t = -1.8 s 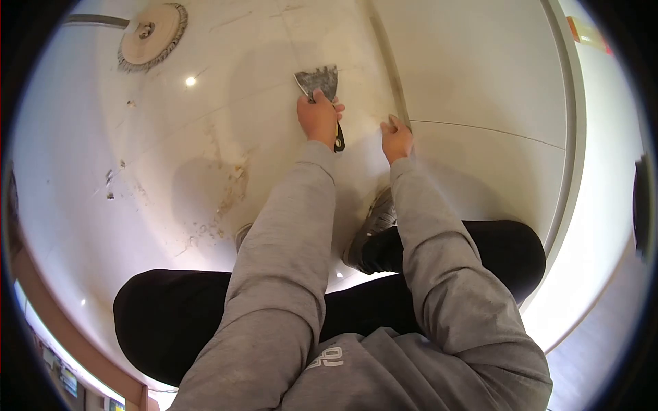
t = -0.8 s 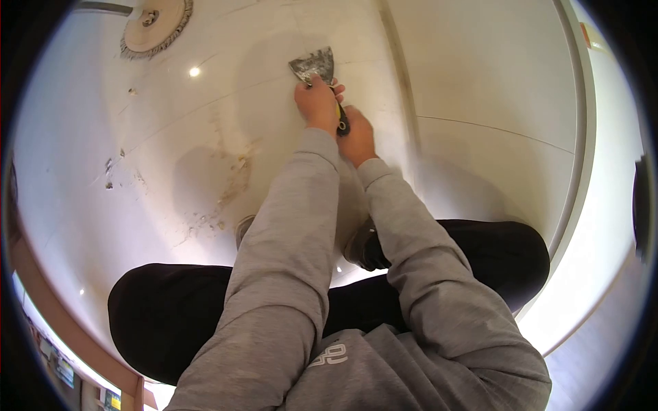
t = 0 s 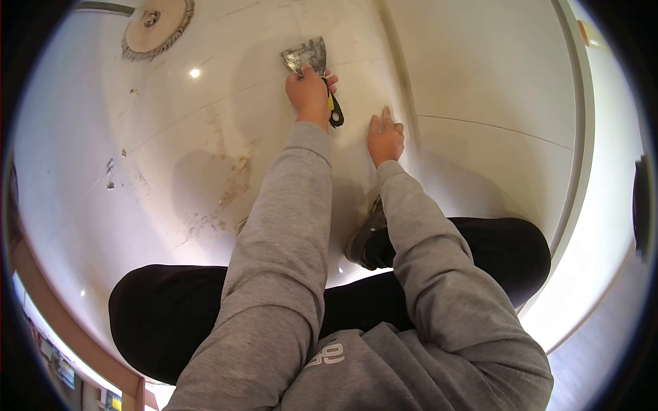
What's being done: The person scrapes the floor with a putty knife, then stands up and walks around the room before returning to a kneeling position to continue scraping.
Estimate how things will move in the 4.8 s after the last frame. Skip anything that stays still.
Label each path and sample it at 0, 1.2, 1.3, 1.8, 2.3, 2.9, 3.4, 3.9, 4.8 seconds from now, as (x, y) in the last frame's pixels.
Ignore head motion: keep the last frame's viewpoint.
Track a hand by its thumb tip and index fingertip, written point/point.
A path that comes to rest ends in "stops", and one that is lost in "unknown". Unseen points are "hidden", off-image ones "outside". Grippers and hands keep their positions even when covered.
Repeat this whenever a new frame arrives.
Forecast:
putty knife with black and yellow handle: (317, 77) (314, 82) (316, 81) (306, 85) (377, 139) (387, 139) (387, 139) (390, 130) (388, 138)
left hand: (307, 64)/(312, 70) (306, 69)/(311, 75) (308, 69)/(313, 74) (299, 73)/(303, 77) (371, 126)/(367, 133) (378, 116)/(377, 127) (378, 116)/(377, 127) (384, 114)/(380, 124) (380, 115)/(376, 130)
right hand: (375, 120)/(386, 111) (383, 116)/(399, 109) (373, 118)/(387, 109) (385, 116)/(400, 112) (387, 119)/(380, 126) (389, 118)/(382, 128) (390, 119)/(381, 128) (390, 110)/(382, 118) (388, 116)/(379, 128)

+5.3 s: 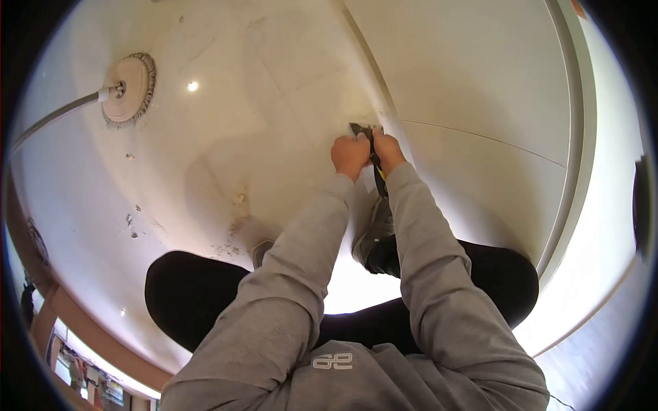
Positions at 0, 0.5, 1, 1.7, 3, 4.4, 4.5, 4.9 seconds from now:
putty knife with black and yellow handle: (372, 154) (361, 138) (377, 148) (379, 139) (331, 122) (328, 121) (328, 121) (329, 113)
left hand: (361, 134)/(359, 145) (363, 115)/(354, 123) (368, 123)/(363, 135) (367, 116)/(364, 127) (324, 94)/(322, 111) (308, 84)/(312, 105) (309, 85)/(312, 107) (308, 80)/(314, 91)
right hand: (374, 127)/(371, 138) (372, 119)/(363, 131) (376, 122)/(376, 136) (379, 114)/(377, 126) (381, 112)/(387, 107) (372, 135)/(375, 132) (380, 132)/(383, 130) (356, 150)/(358, 141)

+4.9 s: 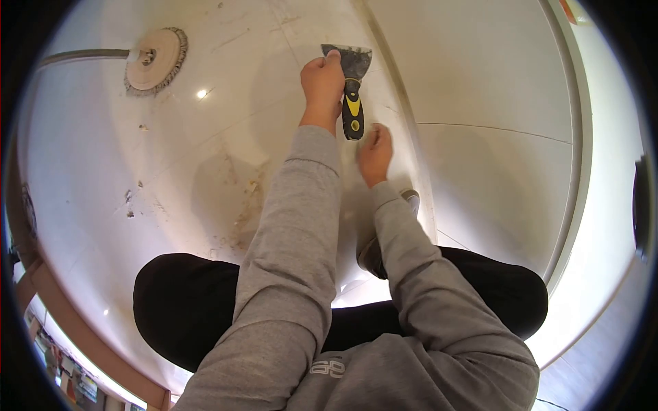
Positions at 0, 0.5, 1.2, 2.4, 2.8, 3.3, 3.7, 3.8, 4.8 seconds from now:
putty knife with black and yellow handle: (352, 85) (350, 70) (336, 65) (331, 67) (333, 66) (334, 64) (331, 69) (335, 73) (403, 131)
left hand: (334, 53)/(339, 65) (331, 38)/(334, 58) (317, 32)/(318, 54) (313, 33)/(316, 54) (313, 33)/(316, 54) (314, 29)/(317, 51) (312, 37)/(317, 58) (316, 41)/(319, 63) (387, 124)/(387, 131)
right hand: (374, 132)/(375, 124) (312, 142)/(310, 132) (399, 106)/(401, 108) (380, 104)/(386, 98) (392, 99)/(394, 98) (314, 127)/(314, 120) (370, 107)/(383, 100) (384, 104)/(400, 99) (402, 125)/(407, 118)

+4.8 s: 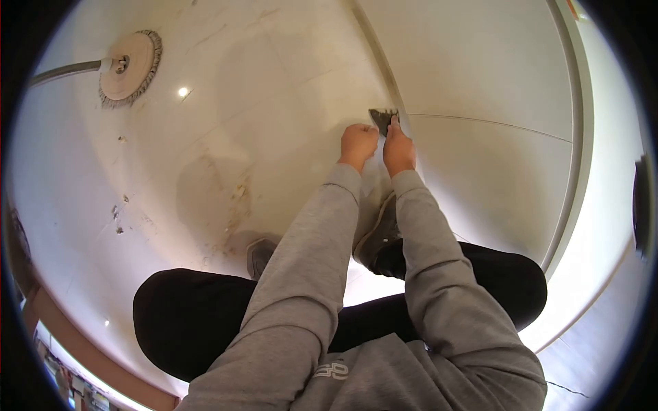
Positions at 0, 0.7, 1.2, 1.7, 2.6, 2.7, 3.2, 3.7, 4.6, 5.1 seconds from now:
putty knife with black and yellow handle: (391, 135) (343, 93) (265, 98) (371, 86) (323, 144) (278, 153) (338, 115) (278, 140) (362, 125) (365, 108)
left hand: (375, 128)/(375, 135) (318, 105)/(342, 110) (297, 126)/(323, 121) (299, 118)/(327, 117) (378, 179)/(385, 191) (365, 167)/(376, 172) (341, 149)/(351, 154) (356, 151)/(363, 153) (352, 157)/(358, 163) (354, 157)/(359, 164)
right hand: (390, 129)/(395, 120) (338, 87)/(343, 71) (261, 100)/(258, 76) (359, 88)/(368, 80) (321, 153)/(307, 138) (282, 158)/(266, 143) (331, 124)/(324, 99) (278, 148)/(268, 126) (349, 114)/(358, 108) (351, 96)/(363, 90)

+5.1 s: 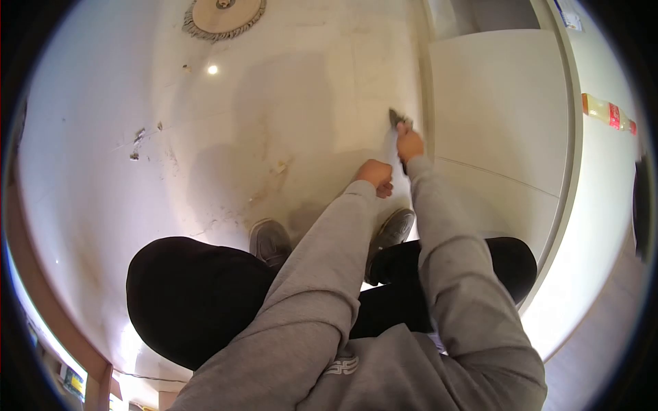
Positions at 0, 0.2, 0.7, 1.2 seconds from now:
putty knife with black and yellow handle: (404, 137) (398, 140) (359, 157) (349, 147)
left hand: (389, 172)/(390, 180) (396, 208)/(394, 216) (391, 227)/(386, 233) (397, 204)/(393, 210)
right hand: (399, 123)/(406, 123) (390, 133)/(394, 132) (351, 155)/(355, 139) (336, 139)/(342, 123)

